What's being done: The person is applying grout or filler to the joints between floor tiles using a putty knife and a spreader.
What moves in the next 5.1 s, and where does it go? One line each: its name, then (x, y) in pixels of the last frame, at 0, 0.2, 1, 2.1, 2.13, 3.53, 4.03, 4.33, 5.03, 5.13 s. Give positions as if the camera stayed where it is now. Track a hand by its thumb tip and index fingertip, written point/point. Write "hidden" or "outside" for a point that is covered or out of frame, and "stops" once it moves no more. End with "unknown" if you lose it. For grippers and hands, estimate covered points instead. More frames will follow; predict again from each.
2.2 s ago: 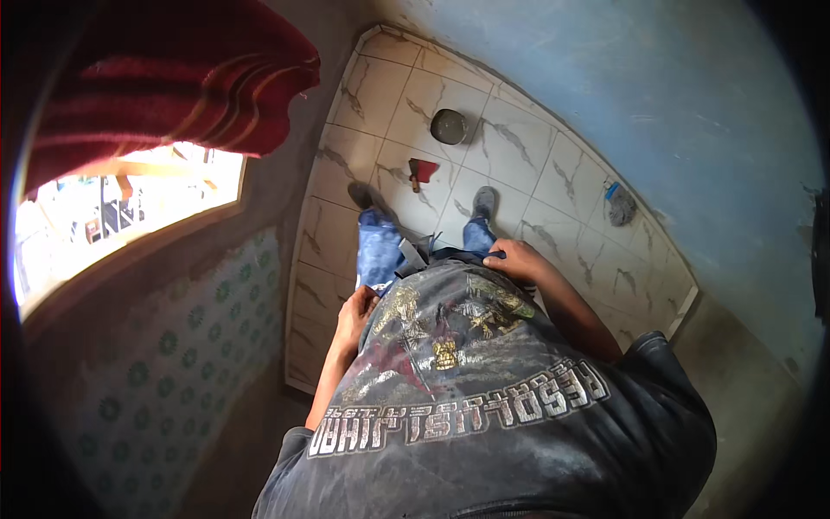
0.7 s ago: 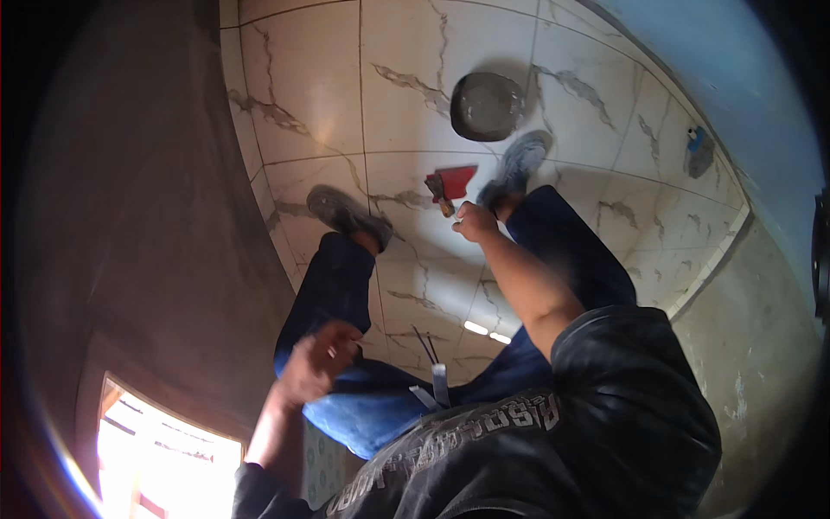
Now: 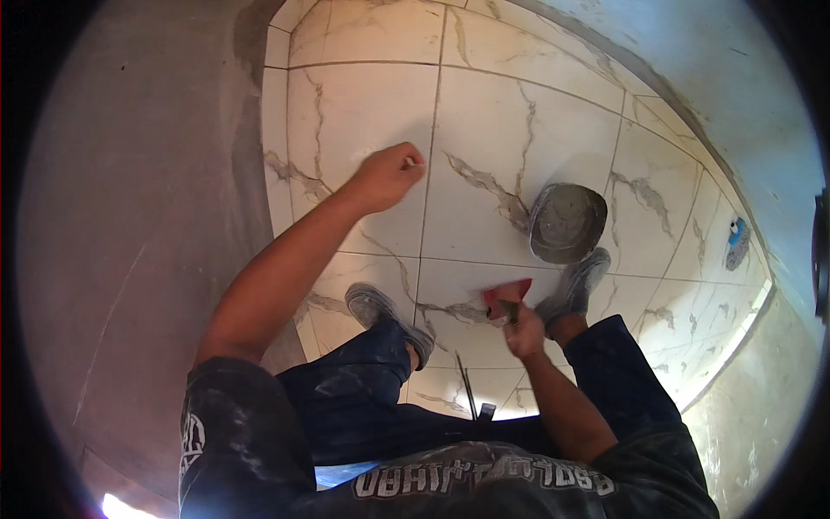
dark grout container: (567, 223) (567, 223) (539, 161) (517, 123) stops
red plastic spreader: (510, 295) (510, 295) (510, 295) (515, 297) (517, 298) (438, 157) (425, 149) (417, 144) (412, 139) (414, 135)
wooden-handled putty knife: (511, 314) (606, 265) (595, 174) (574, 120) (576, 118) (566, 111) (566, 109) (546, 95) (534, 102) (535, 97)
left hand: (423, 169)/(417, 165) (499, 206)/(489, 190) (506, 189)/(493, 165) (495, 299)/(489, 290) (495, 298)/(489, 289) (409, 169)/(411, 146) (379, 140)/(400, 124) (374, 140)/(394, 122) (366, 133)/(388, 117) (370, 131)/(390, 116)
right hand: (510, 320)/(513, 307) (591, 267)/(591, 262) (580, 174)/(582, 165) (593, 139)/(568, 115) (591, 136)/(566, 111) (581, 120)/(565, 98) (581, 116)/(572, 104) (563, 102)/(553, 82) (543, 99)/(544, 85) (545, 94)/(547, 82)

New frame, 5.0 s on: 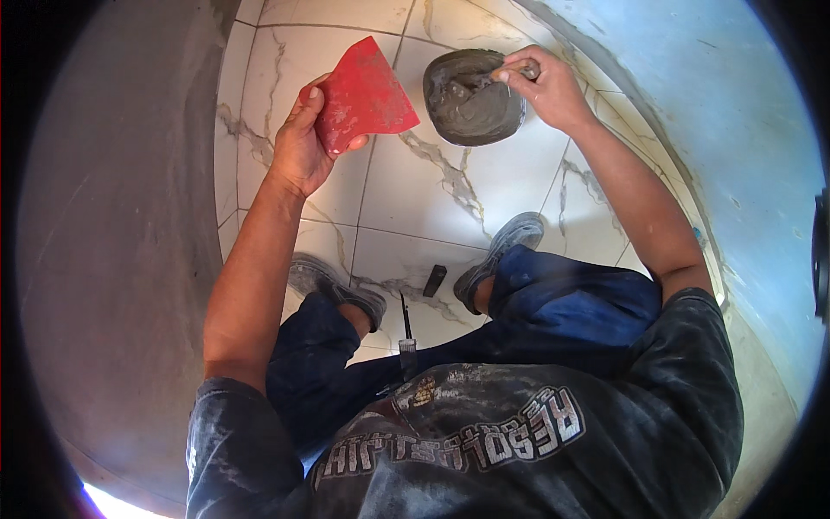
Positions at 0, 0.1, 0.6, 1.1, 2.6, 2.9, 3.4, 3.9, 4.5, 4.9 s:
red plastic spreader: (363, 97) (366, 94) (374, 102) (371, 100) (372, 101) (378, 106) (378, 108) (380, 107) (381, 104) (411, 104)
wooden-handled putty knife: (493, 78) (495, 75) (514, 73) (485, 88) (504, 80) (503, 81) (490, 96) (496, 96) (509, 91) (530, 79)
left hand: (318, 85)/(343, 75) (322, 83)/(346, 74) (350, 93)/(360, 81) (350, 90)/(358, 80) (349, 94)/(357, 82) (357, 99)/(367, 87) (359, 102)/(370, 96) (360, 100)/(370, 95) (360, 98)/(370, 93) (386, 94)/(396, 89)
right hand: (502, 76)/(506, 64) (506, 73)/(510, 63) (527, 68)/(528, 65) (497, 86)/(501, 77) (514, 79)/(517, 68) (515, 76)/(517, 69) (506, 85)/(508, 79) (506, 90)/(506, 83) (531, 79)/(524, 76) (569, 72)/(560, 59)

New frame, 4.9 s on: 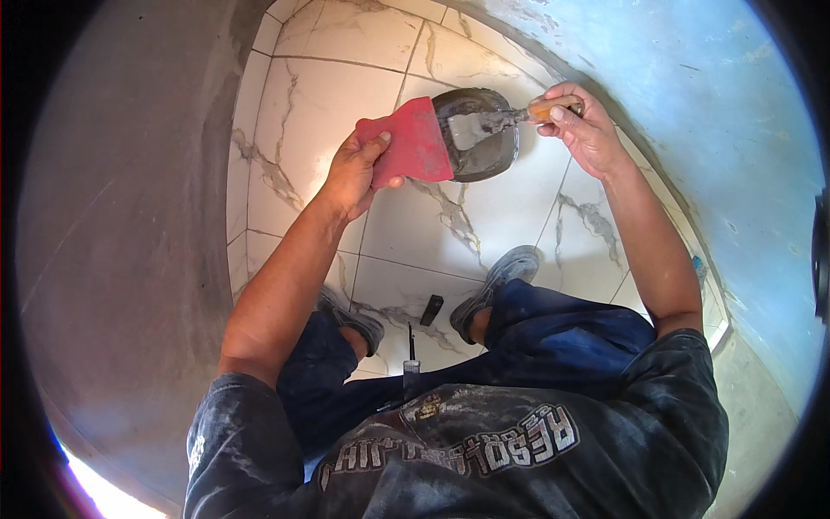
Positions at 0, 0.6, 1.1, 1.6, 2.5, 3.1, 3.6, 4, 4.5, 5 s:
red plastic spreader: (409, 141) (414, 138) (389, 132) (380, 139) (382, 137) (382, 137) (407, 134) (411, 122) (397, 118) (384, 121)
wooden-handled putty knife: (519, 117) (508, 146) (516, 129) (495, 107) (505, 126) (497, 145) (524, 103) (513, 114) (539, 109) (503, 129)
left hand: (386, 132)/(395, 127) (389, 125)/(404, 118) (366, 123)/(377, 113) (356, 130)/(364, 121) (357, 132)/(366, 123) (360, 130)/(367, 122) (383, 124)/(390, 117) (384, 113)/(395, 107) (370, 109)/(381, 101) (358, 115)/(367, 107)
right hand: (555, 108)/(547, 96) (535, 170)/(548, 158) (544, 141)/(548, 122) (504, 106)/(518, 99) (518, 115)/(522, 119) (512, 129)/(511, 133) (565, 97)/(553, 92) (548, 130)/(554, 105) (573, 113)/(575, 94) (514, 123)/(523, 116)

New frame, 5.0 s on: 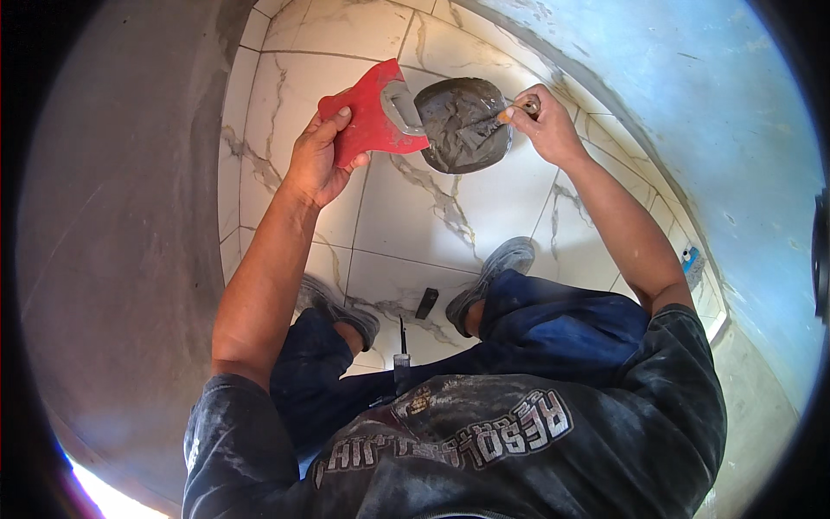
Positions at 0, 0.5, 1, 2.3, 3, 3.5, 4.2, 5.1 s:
red plastic spreader: (373, 113) (372, 114) (376, 116) (381, 111) (379, 116) (377, 117) (378, 118) (441, 129)
wooden-handled putty knife: (497, 119) (482, 133) (492, 121) (520, 101) (508, 112) (501, 122) (495, 129) (542, 107)
left hand: (346, 107)/(356, 99) (345, 109)/(354, 99) (350, 109)/(359, 100) (350, 104)/(361, 94) (350, 110)/(361, 100) (348, 111)/(360, 101) (351, 112)/(360, 102) (415, 112)/(430, 105)
right hand: (508, 113)/(518, 106) (492, 123)/(496, 114) (510, 102)/(508, 106) (558, 108)/(558, 86) (524, 105)/(528, 102) (517, 112)/(520, 111) (517, 110)/(511, 114) (581, 123)/(586, 104)

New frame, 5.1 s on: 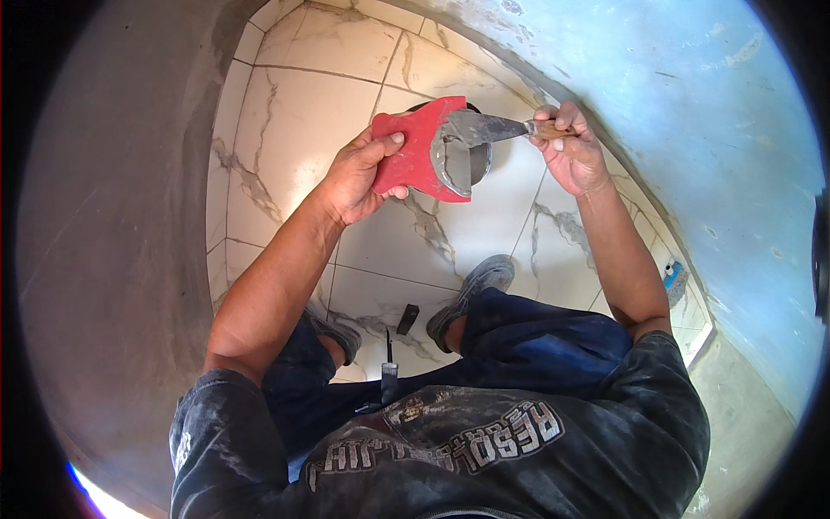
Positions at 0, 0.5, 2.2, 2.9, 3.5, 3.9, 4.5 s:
red plastic spreader: (423, 149) (420, 142) (383, 150) (355, 136) (372, 132) (381, 133) (371, 128)
wooden-handled putty knife: (521, 128) (518, 127) (481, 137) (499, 151) (477, 146) (466, 150) (516, 156)
left hand: (398, 133)/(413, 126) (396, 124)/(412, 117) (365, 135)/(377, 120) (332, 127)/(344, 112) (354, 122)/(364, 108) (366, 122)/(377, 111) (351, 121)/(360, 110)
right hand: (560, 144)/(564, 125) (548, 151)/(564, 138) (506, 128)/(505, 125) (522, 166)/(502, 153) (517, 158)/(494, 141) (511, 165)/(485, 153) (539, 155)/(525, 153)

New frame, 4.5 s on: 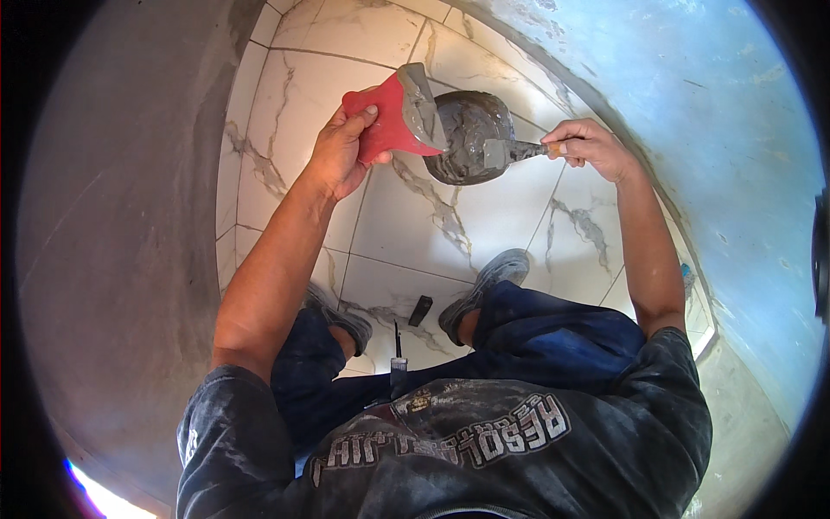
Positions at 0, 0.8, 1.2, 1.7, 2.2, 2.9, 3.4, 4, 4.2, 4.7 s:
red plastic spreader: (394, 115) (395, 118) (414, 131) (405, 138) (401, 132) (409, 115) (393, 98) (383, 92) stops
wooden-handled putty knife: (538, 151) (531, 120) (537, 75) (527, 99) (519, 103) (527, 100) (542, 152) (527, 130) (526, 128) (527, 140)
left hand: (373, 107)/(382, 97) (375, 108)/(386, 96) (396, 118)/(409, 108) (388, 125)/(400, 113) (383, 122)/(395, 110) (389, 110)/(398, 95) (371, 96)/(378, 76) (365, 94)/(371, 71) (366, 95)/(370, 70) (357, 96)/(360, 72)
right hand: (562, 151)/(547, 148) (562, 105)/(552, 98) (585, 62)/(572, 61) (551, 84)/(550, 76) (556, 92)/(554, 74) (562, 86)/(564, 72) (580, 136)/(568, 143) (554, 147)/(555, 130) (550, 148)/(555, 130) (546, 135)/(552, 119)

